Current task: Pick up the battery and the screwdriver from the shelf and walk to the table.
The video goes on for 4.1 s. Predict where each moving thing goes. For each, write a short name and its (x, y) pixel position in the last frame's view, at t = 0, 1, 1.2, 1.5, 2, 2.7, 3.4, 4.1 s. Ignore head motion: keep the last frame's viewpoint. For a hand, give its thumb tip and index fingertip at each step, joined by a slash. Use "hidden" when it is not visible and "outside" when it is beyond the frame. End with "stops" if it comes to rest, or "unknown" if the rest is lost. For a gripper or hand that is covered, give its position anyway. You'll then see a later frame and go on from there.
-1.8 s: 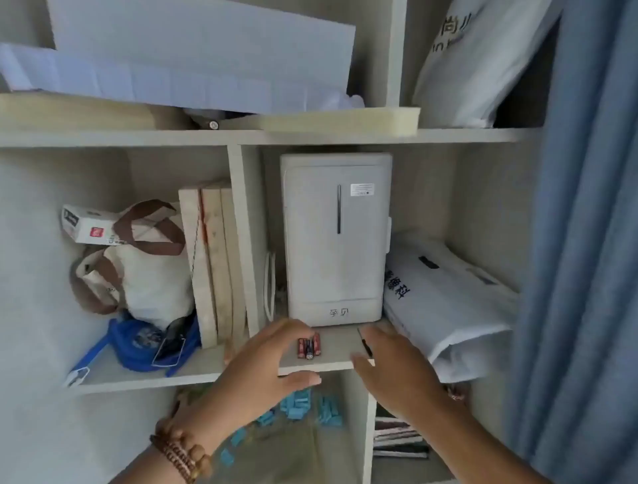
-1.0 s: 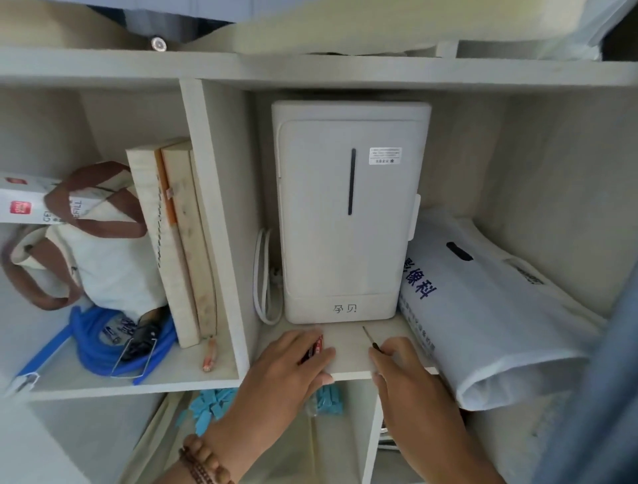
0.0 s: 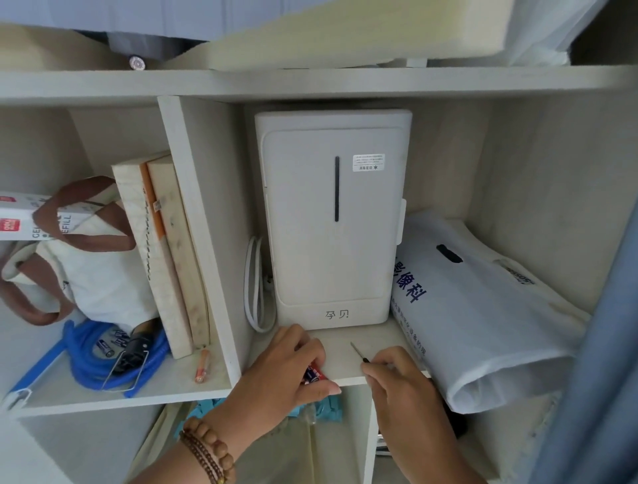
bunch of three red and blue batteries: (311, 375) (280, 412) (212, 470) outside hidden hidden hidden hidden
small black screwdriver: (364, 359) (337, 367) (296, 398) outside hidden hidden hidden hidden
left hand: (341, 391)/(320, 370) (300, 395)/(277, 409) (240, 440)/(208, 462) outside unknown
right hand: (370, 387)/(366, 384) (355, 384)/(343, 375) (310, 399)/(294, 391) outside unknown

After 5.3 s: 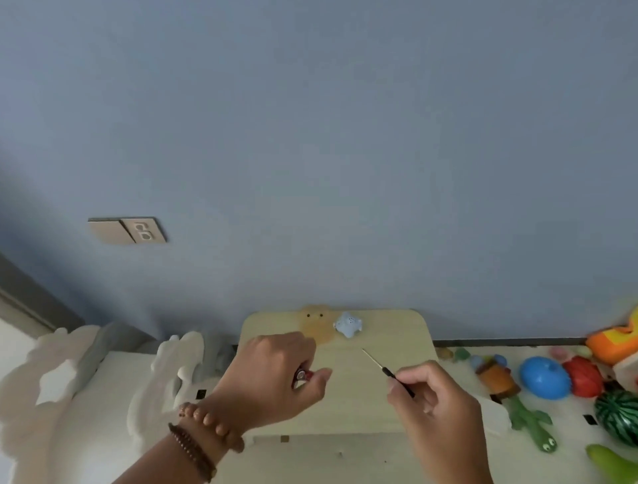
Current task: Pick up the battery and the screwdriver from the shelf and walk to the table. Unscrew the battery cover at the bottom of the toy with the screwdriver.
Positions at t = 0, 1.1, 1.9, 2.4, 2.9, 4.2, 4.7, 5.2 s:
bunch of three red and blue batteries: (302, 376) (324, 383) (324, 386) (319, 385) (317, 385) (317, 392) (318, 393) (322, 394)
small black screwdriver: (389, 373) (347, 370) (348, 375) (348, 374) (347, 374) (345, 383) (350, 385) (352, 383)
left hand: (324, 374)/(295, 374) (332, 388)/(322, 381) (329, 391)/(327, 376) (324, 394)/(327, 383) (320, 397)/(325, 382) (321, 392)/(325, 381) (320, 393)/(325, 380) (336, 350)/(338, 322)
right hand: (389, 393)/(394, 394) (352, 379)/(354, 380) (352, 377)/(356, 380) (352, 378)/(355, 380) (351, 378)/(354, 380) (349, 378)/(353, 380) (348, 381)/(351, 378) (347, 385)/(353, 384)

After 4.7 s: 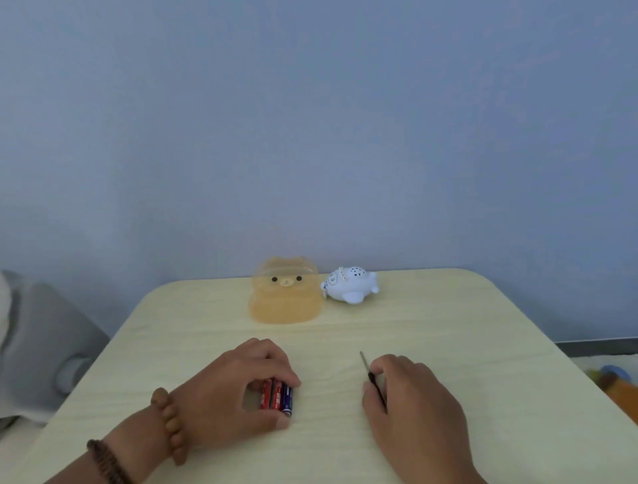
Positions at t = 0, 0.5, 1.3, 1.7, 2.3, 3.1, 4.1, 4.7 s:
small black screwdriver: (373, 379) (375, 375) (421, 361) (421, 361) (421, 361) (437, 357) (435, 386) (427, 381)
pale blue toy airplane: (350, 284) (350, 284) (374, 355) (366, 396) (367, 417) (367, 417) (374, 422) (377, 425)
pale blue battery cover: hidden hidden hidden hidden (362, 412) (363, 407) (371, 413) (374, 416)
left hand: (290, 420)/(303, 385) (328, 298)/(331, 246) (389, 389)/(385, 323) (369, 478)/(384, 335) outside/(385, 382) (386, 472)/(382, 373) (387, 479)/(387, 379) outside/(390, 383)
right hand: (362, 385)/(368, 380) (361, 396)/(374, 399) (418, 383)/(420, 351) (389, 431)/(377, 356) (393, 375)/(405, 420) (456, 362)/(459, 361) (444, 369)/(429, 381) (411, 393)/(412, 379)

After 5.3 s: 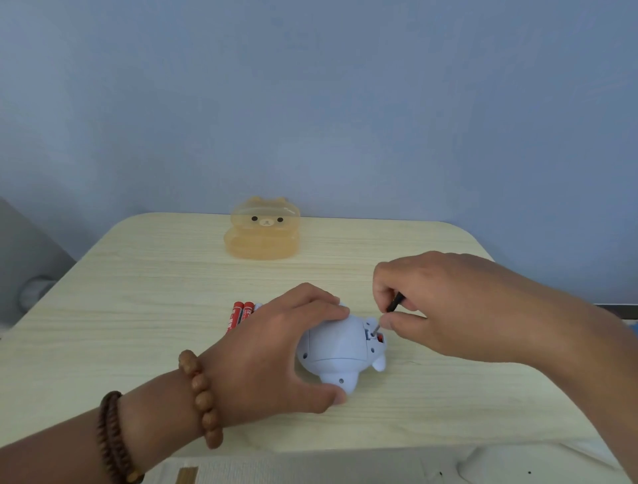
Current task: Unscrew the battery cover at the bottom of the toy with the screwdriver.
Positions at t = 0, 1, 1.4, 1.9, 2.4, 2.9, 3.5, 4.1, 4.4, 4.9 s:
small black screwdriver: (393, 306) (393, 312) (409, 322) (433, 308) (429, 321) (422, 317) stops
pale blue toy airplane: (339, 350) (337, 350) (339, 350) (339, 350) (339, 349) (339, 349) (350, 339) (370, 348) (368, 350) (366, 354)
pale blue battery cover: (336, 341) (334, 341) (336, 341) (336, 340) (337, 340) (336, 340) (346, 328) (348, 330) stops
left hand: (347, 400)/(356, 312) (345, 400)/(356, 315) (349, 398)/(358, 313) (347, 396)/(355, 311) (347, 399)/(357, 313) (347, 400)/(359, 314) (381, 346)/(360, 310) (390, 325)/(355, 304) (387, 318)/(362, 301) (368, 358)/(364, 303)
right hand: (378, 315)/(391, 312) (375, 312)/(400, 316) (377, 320)/(395, 326) (406, 303)/(425, 317) (420, 318)/(427, 328) (408, 324)/(412, 296) (344, 393)/(343, 315) (348, 392)/(346, 310) (348, 391)/(347, 323) (347, 394)/(349, 308)

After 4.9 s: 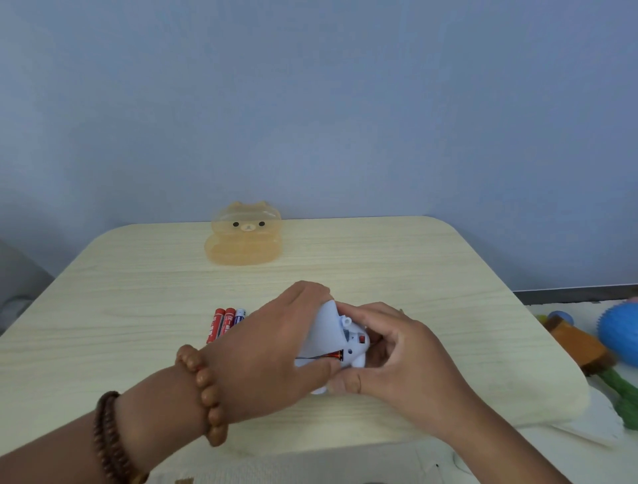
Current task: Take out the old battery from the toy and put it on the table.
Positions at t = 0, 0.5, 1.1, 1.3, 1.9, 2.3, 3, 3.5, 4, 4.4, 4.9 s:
pale blue toy airplane: (344, 351) (321, 341) (322, 342) (321, 342) (334, 349) (335, 355) (336, 349) (315, 343) (314, 336) (313, 334) (316, 339)
pale blue battery cover: (323, 331) (210, 283) (178, 315) (167, 327) stops
dark blue battery: hidden (321, 325) (322, 325) (321, 325) hidden hidden (327, 322) (301, 286) (212, 215) (215, 242) (213, 244)
left hand: (345, 356)/(340, 301) (231, 280)/(201, 260) (204, 309)/(156, 305) (203, 288)/(158, 285) (344, 321)/(348, 299) (348, 318)/(347, 294) (340, 323)/(344, 316) (307, 262)/(319, 254) (218, 230)/(220, 201) (220, 252)/(224, 241) (221, 246)/(221, 230)

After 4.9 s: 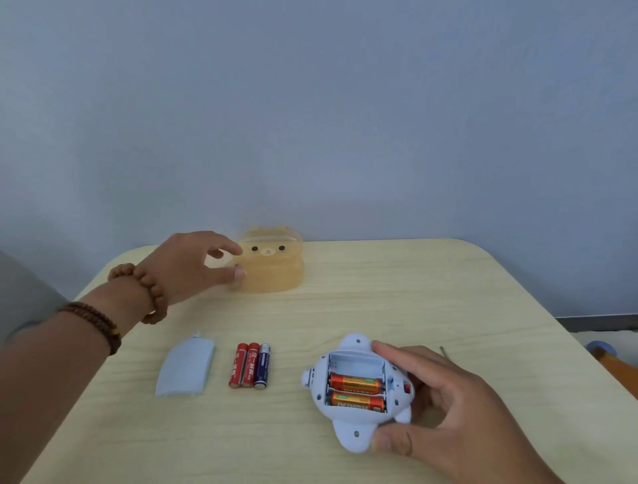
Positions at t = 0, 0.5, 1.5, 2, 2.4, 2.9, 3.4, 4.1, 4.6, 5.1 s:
pale blue toy airplane: (358, 388) (367, 395) (343, 383) (357, 389) (361, 395) (370, 392) stops
dark blue battery: (237, 270) (237, 275) (237, 275) (237, 275) (237, 275) (237, 275) (237, 275) (237, 275) (279, 305) (282, 309)
orange battery: (356, 383) (362, 387) (362, 392) (361, 395) (362, 349) (387, 354) (259, 255) (250, 278) (286, 307) (293, 310)
translucent orange bear-shaped box: (268, 261) (268, 261) (268, 261) (268, 261) (268, 261) (268, 261) (268, 261) (268, 261) (309, 289) (311, 292)
left hand: (244, 272)/(244, 255) (364, 377)/(365, 345) (379, 468)/(378, 403) (389, 458)/(379, 347) (394, 453)/(383, 341) (414, 401)/(399, 301) (271, 271)/(270, 244) (254, 293)/(260, 279) (292, 323)/(293, 298) (380, 413)/(369, 348)
right hand: (367, 459)/(365, 356) (366, 456)/(368, 345) (317, 381)/(318, 349) (334, 402)/(340, 350) (361, 361)/(364, 355) (382, 336)/(379, 346) (370, 441)/(368, 337) (366, 447)/(367, 328) (364, 449)/(365, 332) (363, 452)/(361, 341)

